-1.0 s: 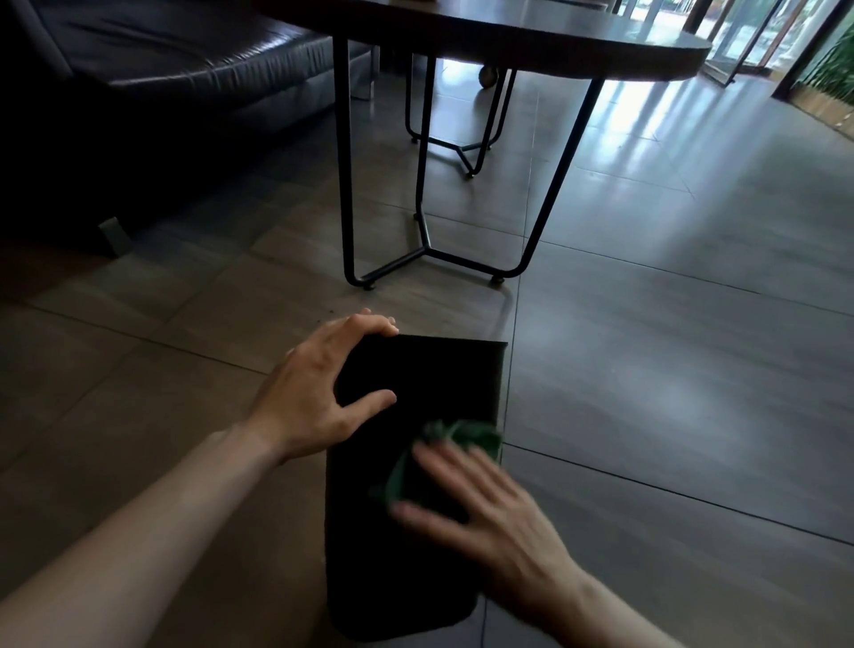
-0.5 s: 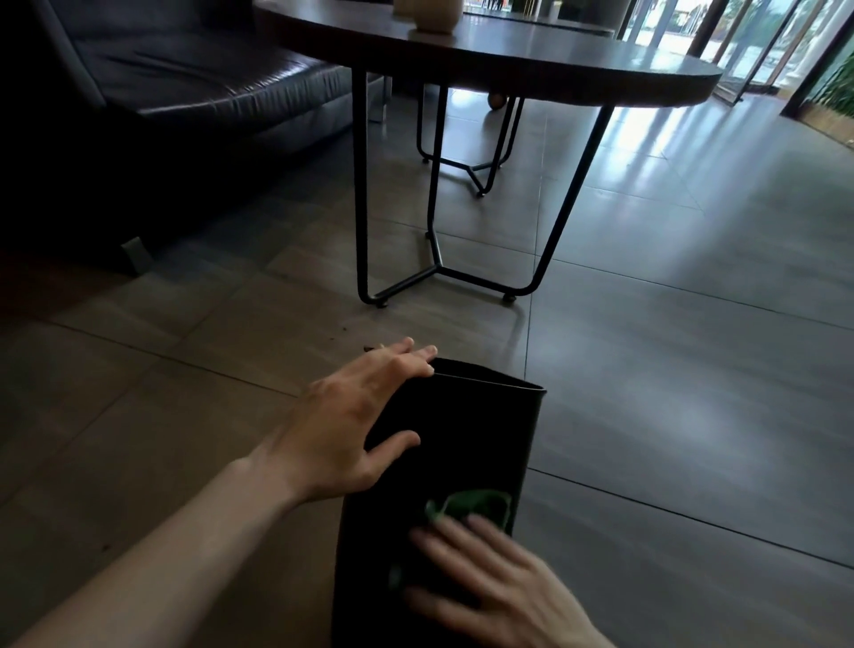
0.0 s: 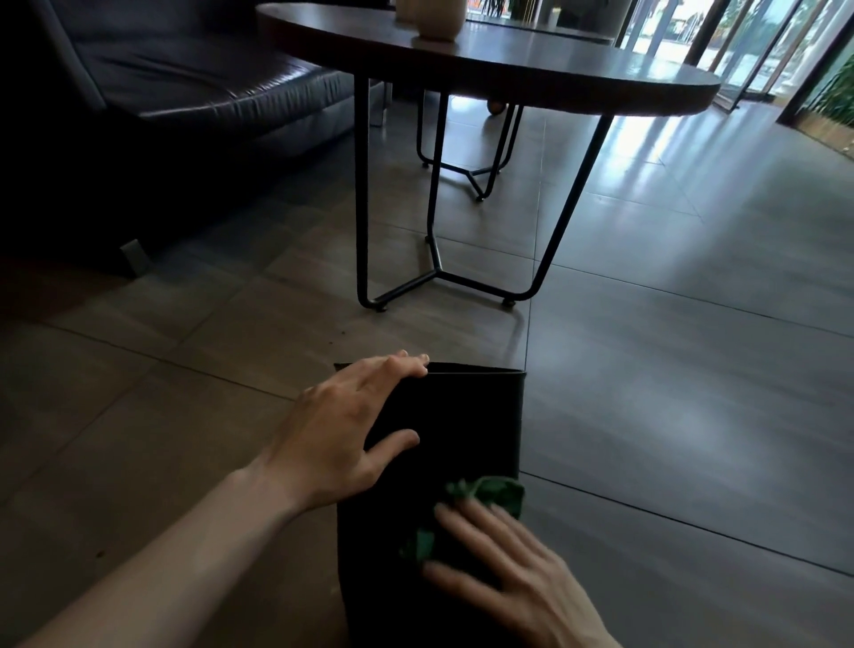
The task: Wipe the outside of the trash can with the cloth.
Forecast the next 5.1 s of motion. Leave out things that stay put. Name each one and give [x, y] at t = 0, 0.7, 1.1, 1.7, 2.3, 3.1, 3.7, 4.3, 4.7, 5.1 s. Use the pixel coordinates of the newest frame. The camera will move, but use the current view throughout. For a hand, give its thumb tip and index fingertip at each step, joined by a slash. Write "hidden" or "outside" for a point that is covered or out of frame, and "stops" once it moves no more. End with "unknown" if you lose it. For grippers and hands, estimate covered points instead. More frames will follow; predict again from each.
black trash can: [430, 505] [425, 509] [398, 493] [382, 499] [405, 461] [446, 408] stops
green cloth: [467, 517] [535, 522] [566, 424] [542, 527] [505, 499] [523, 432] [477, 399] [497, 392] [498, 407] [511, 375]
left hand: [415, 435]/[424, 367] [409, 437]/[428, 360] [350, 444]/[394, 390] [317, 448]/[342, 411] [316, 397]/[363, 363] [395, 406]/[434, 387] [502, 444]/[497, 330] [463, 413]/[485, 357] [471, 433]/[480, 388] [480, 405]/[491, 358]
right hand: [447, 601]/[420, 559] [546, 524]/[523, 480] [577, 426]/[559, 366] [531, 552]/[489, 494] [494, 495]/[472, 473] [513, 434]/[506, 372] [476, 419]/[494, 368] [515, 417]/[501, 365] [526, 431]/[508, 388] [544, 406]/[521, 358]

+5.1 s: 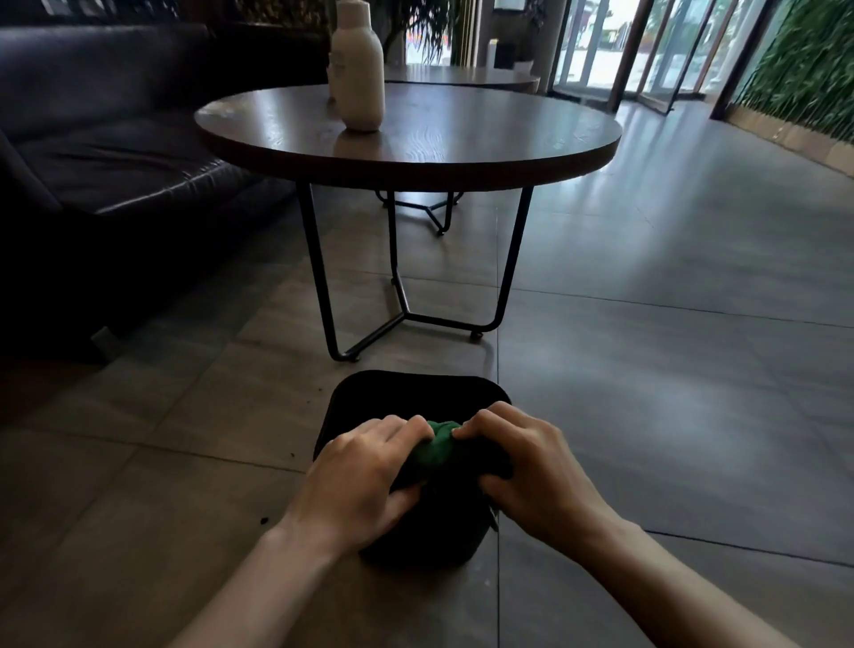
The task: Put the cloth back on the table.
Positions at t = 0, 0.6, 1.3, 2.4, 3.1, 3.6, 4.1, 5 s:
green cloth: [450, 452] outside hidden hidden outside outside outside [504, 100]

